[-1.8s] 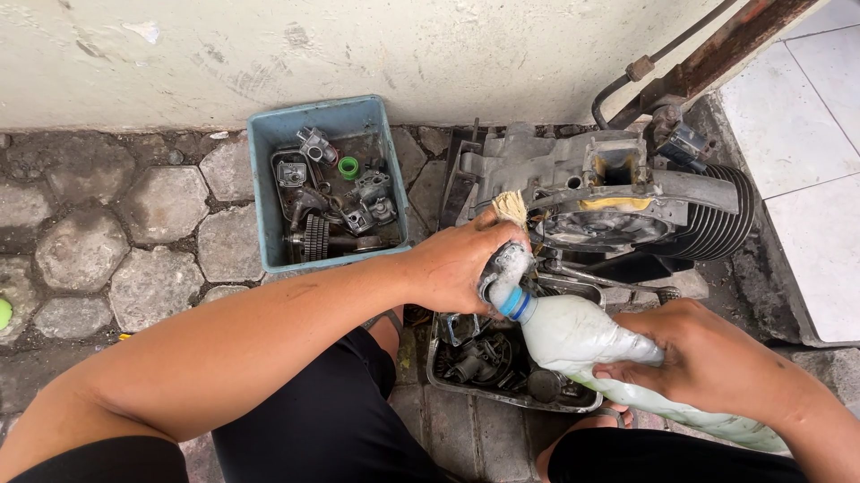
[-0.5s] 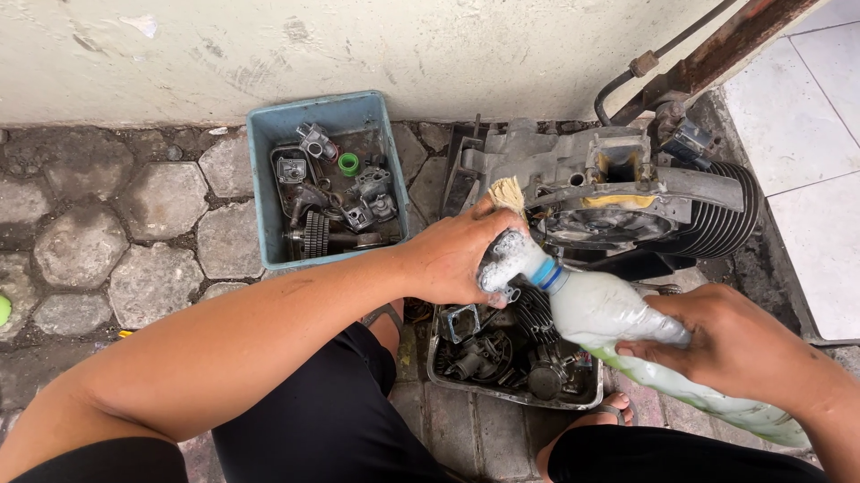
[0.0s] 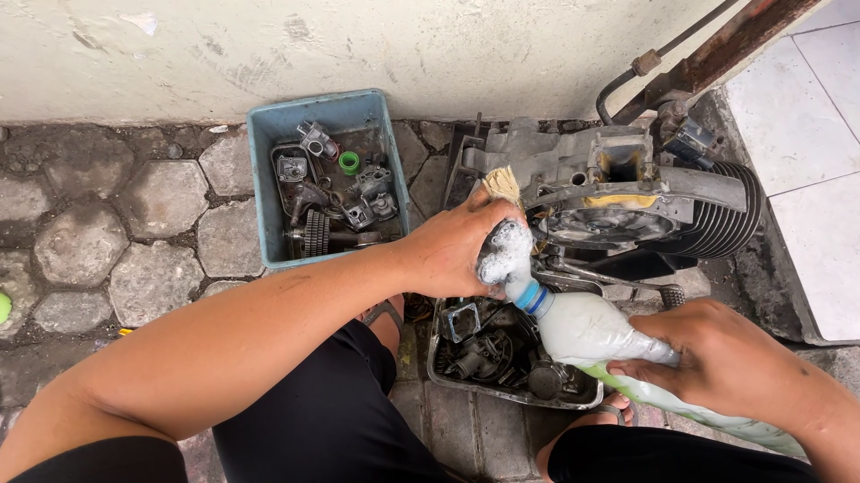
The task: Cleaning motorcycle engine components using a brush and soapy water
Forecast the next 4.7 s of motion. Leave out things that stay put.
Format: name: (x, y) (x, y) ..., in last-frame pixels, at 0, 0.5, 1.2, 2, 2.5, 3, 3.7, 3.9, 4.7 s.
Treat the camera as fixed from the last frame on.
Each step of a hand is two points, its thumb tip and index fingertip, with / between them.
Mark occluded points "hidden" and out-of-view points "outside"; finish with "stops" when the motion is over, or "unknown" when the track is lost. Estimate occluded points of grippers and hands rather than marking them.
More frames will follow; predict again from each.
plastic soap bottle with blue cap: (642, 364) (649, 343) (634, 364) (687, 334) (675, 343) (628, 312) stops
wooden paintbrush with black handle tip: (508, 196) (523, 218) (518, 207) (555, 176) (592, 182) (592, 182) (592, 196) (589, 186) (692, 257)
metal carburetor body: (505, 254) (508, 280) (511, 262) (544, 221) (580, 226) (580, 229) (575, 246) (562, 230) (541, 225)
left hand: (502, 302)/(523, 230) (502, 324)/(532, 246) (501, 296)/(523, 233) (558, 273)/(563, 190) (596, 277)/(595, 198) (595, 280)/(597, 201) (592, 306)/(597, 197) (577, 292)/(587, 195) (551, 280)/(561, 194)
right hand: (612, 376)/(627, 358) (613, 357)/(612, 332) (599, 375)/(624, 361) (686, 362)/(673, 331) (689, 364)/(682, 331) (664, 345)/(673, 325) (642, 282)/(617, 211) (634, 267)/(619, 204) (693, 263)/(685, 244)

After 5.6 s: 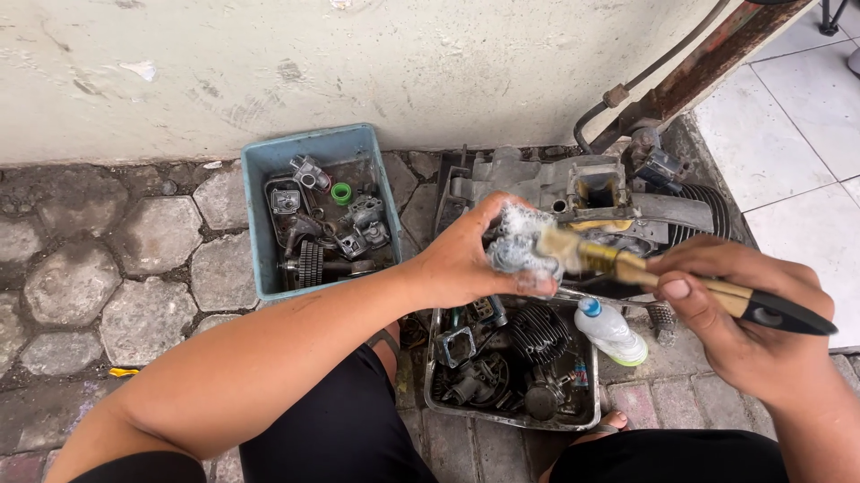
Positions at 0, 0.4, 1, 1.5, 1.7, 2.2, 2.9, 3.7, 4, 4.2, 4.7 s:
wooden paintbrush with black handle tip: (679, 282) (708, 279) (705, 285) (683, 280) (708, 286) (657, 289) (613, 256) (591, 291) (566, 287) (541, 295) (532, 293)
metal carburetor body: (521, 244) (518, 246) (510, 237) (514, 247) (515, 246) (510, 232) (455, 253) (438, 263) (444, 279) stops
left hand: (543, 292)/(538, 222) (527, 245)/(497, 198) (501, 194)/(517, 215) (515, 213)/(527, 207) (521, 215)/(511, 205) (511, 205)/(464, 190) (459, 241)/(449, 213) (456, 308)/(436, 232) (458, 318)/(451, 240) (455, 319)/(456, 240) (438, 320)/(451, 242)
right hand: (669, 281)/(670, 274) (701, 278)/(692, 269) (698, 288)/(687, 281) (689, 269)/(667, 265) (708, 276)/(683, 275) (641, 288)/(632, 278) (633, 238)/(603, 242) (584, 268)/(575, 273) (565, 306)/(559, 286) (531, 334)/(520, 309) (522, 305)/(512, 287)

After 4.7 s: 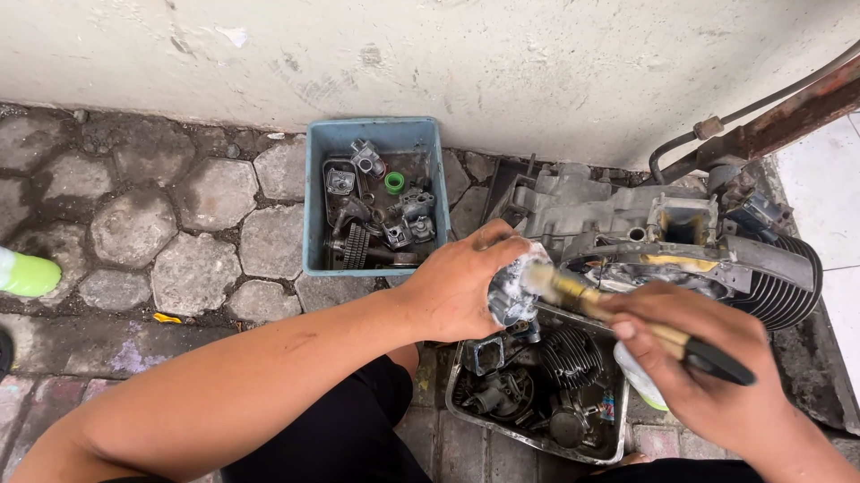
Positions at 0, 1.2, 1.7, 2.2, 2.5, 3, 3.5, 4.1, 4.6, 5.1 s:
wooden paintbrush with black handle tip: (634, 323) (703, 336) (709, 318) (724, 299) (660, 340) (683, 336) (660, 338) (700, 313) (654, 347) (676, 320)
metal carburetor body: (517, 286) (528, 282) (526, 267) (521, 255) (525, 260) (521, 268) (517, 268) (525, 298) (531, 300) (540, 299)
left hand: (504, 330)/(532, 253) (546, 342)/(540, 254) (535, 315)/(529, 241) (530, 256)/(528, 246) (532, 304)/(514, 251) (513, 311)/(518, 234) (510, 313)/(516, 236) (512, 342)/(540, 255) (511, 347)/(526, 258) (541, 343)/(548, 252)
right hand: (622, 334)/(610, 313) (682, 335)/(672, 321) (707, 308)/(677, 297) (765, 298)/(736, 298) (666, 345)/(650, 315) (680, 340)/(659, 324) (654, 341)/(636, 323) (706, 308)/(698, 303) (639, 348)/(635, 329) (668, 326)/(659, 316)

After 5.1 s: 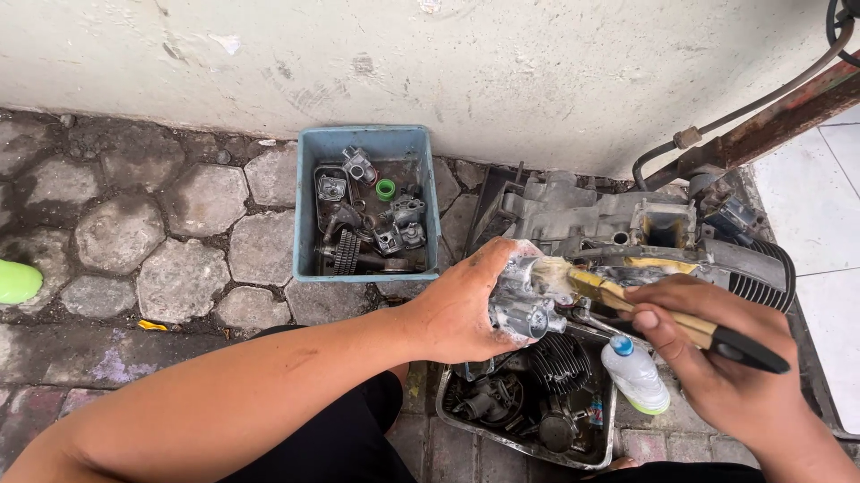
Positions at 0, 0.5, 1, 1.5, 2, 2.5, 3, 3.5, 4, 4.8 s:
wooden paintbrush with black handle tip: (656, 315) (650, 328) (703, 357) (670, 346) (667, 350) (693, 343) (653, 372) (752, 316) (777, 303) (681, 322)
metal carburetor body: (527, 298) (527, 306) (521, 291) (525, 291) (525, 294) (526, 297) (540, 286) (580, 238) (612, 216) (529, 264)
left hand: (529, 341)/(534, 252) (516, 348)/(534, 263) (521, 335)/(523, 249) (525, 336)/(531, 252) (527, 346)/(531, 254) (530, 348)/(533, 248) (549, 339)/(545, 275) (597, 257)/(601, 229) (621, 192)/(628, 184) (512, 307)/(535, 229)
right hand: (648, 321)/(639, 312) (626, 337)/(627, 326) (682, 361)/(687, 345) (656, 362)/(639, 351) (645, 353)/(632, 342) (706, 363)/(691, 345) (643, 377)/(643, 369) (784, 341)/(769, 311) (826, 310)/(808, 288) (671, 315)/(668, 307)

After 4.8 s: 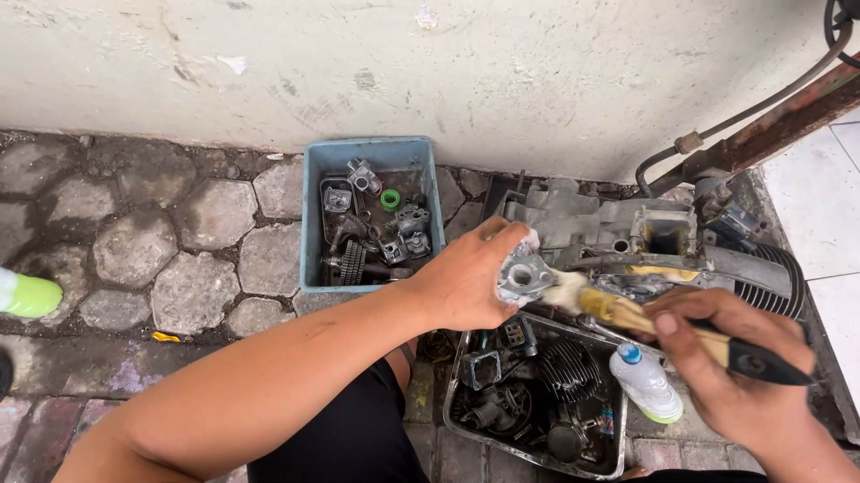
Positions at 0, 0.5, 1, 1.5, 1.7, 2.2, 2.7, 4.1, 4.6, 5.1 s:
wooden paintbrush with black handle tip: (672, 331) (598, 346) (626, 332) (659, 311) (670, 313) (669, 317) (729, 308) (616, 371) (609, 349) (715, 320)
metal carburetor body: (524, 274) (515, 289) (524, 292) (533, 298) (534, 300) (535, 300) (546, 288) (548, 298) (544, 302) (546, 292)
left hand: (509, 317)/(530, 239) (484, 314)/(524, 245) (493, 317)/(527, 246) (497, 325)/(535, 252) (501, 328)/(540, 254) (504, 323)/(541, 258) (532, 332)/(553, 238) (529, 330)/(553, 246) (521, 329)/(549, 249) (518, 329)/(549, 245)
right hand: (662, 324)/(659, 316) (584, 357)/(580, 341) (615, 340)/(615, 333) (650, 308)/(648, 305) (652, 312)/(645, 313) (662, 312)/(655, 313) (736, 316)/(726, 305) (586, 359)/(591, 357) (591, 349)/(596, 357) (701, 311)/(693, 310)

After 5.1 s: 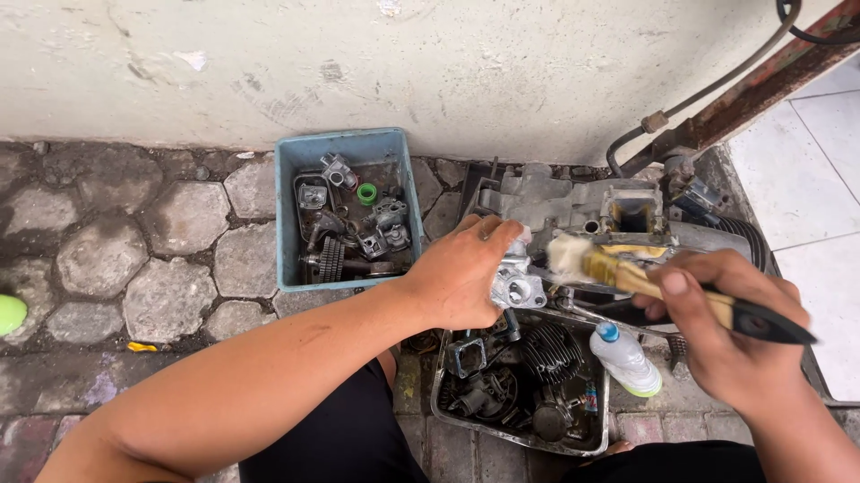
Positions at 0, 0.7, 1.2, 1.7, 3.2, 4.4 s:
wooden paintbrush with black handle tip: (675, 293) (611, 309) (630, 310) (653, 287) (646, 310) (623, 302)
metal carburetor body: (517, 276) (518, 278) (512, 280) (508, 285) (494, 296) (487, 292)
left hand: (492, 314)/(518, 230) (489, 316)/(518, 230) (491, 316)/(516, 236) (527, 291)/(499, 244) (496, 339)/(502, 274) (479, 342)/(491, 248)
right hand: (661, 284)/(654, 284) (596, 316)/(603, 307) (618, 311)/(619, 308) (646, 280)/(648, 275) (635, 304)/(626, 303) (612, 299)/(606, 296)

